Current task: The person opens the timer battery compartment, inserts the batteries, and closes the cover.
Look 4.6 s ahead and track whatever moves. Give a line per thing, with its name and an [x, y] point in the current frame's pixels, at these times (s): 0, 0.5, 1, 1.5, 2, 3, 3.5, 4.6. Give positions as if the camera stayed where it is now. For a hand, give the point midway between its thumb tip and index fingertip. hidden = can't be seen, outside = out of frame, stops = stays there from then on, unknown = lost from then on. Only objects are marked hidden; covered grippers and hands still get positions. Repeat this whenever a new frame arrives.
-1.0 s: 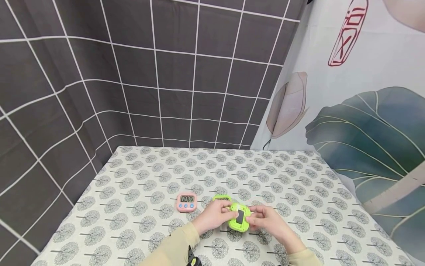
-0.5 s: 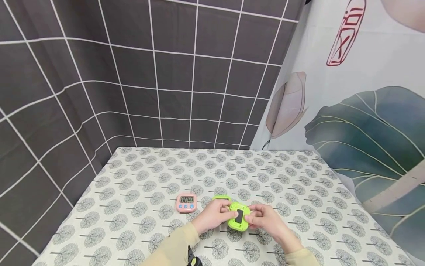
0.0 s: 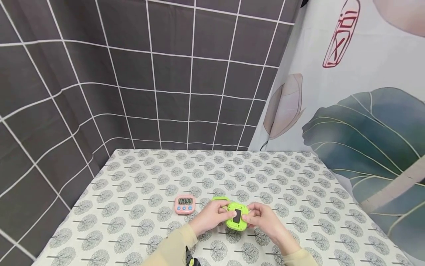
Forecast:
green digital timer: [237, 216] [240, 215] [241, 214] [242, 212] [239, 216] [240, 216] [241, 215] [247, 209]
right hand: [245, 216] [249, 213] [249, 213] [248, 216] [243, 223] [244, 218] [246, 219] [254, 213]

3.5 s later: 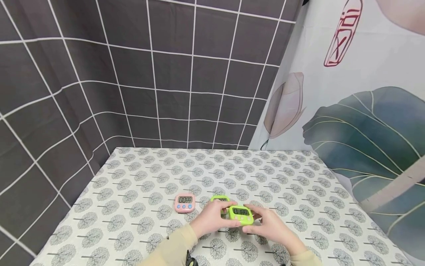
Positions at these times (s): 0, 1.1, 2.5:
green digital timer: [241, 214] [247, 208] [250, 206]
right hand: [246, 218] [254, 211] [258, 209]

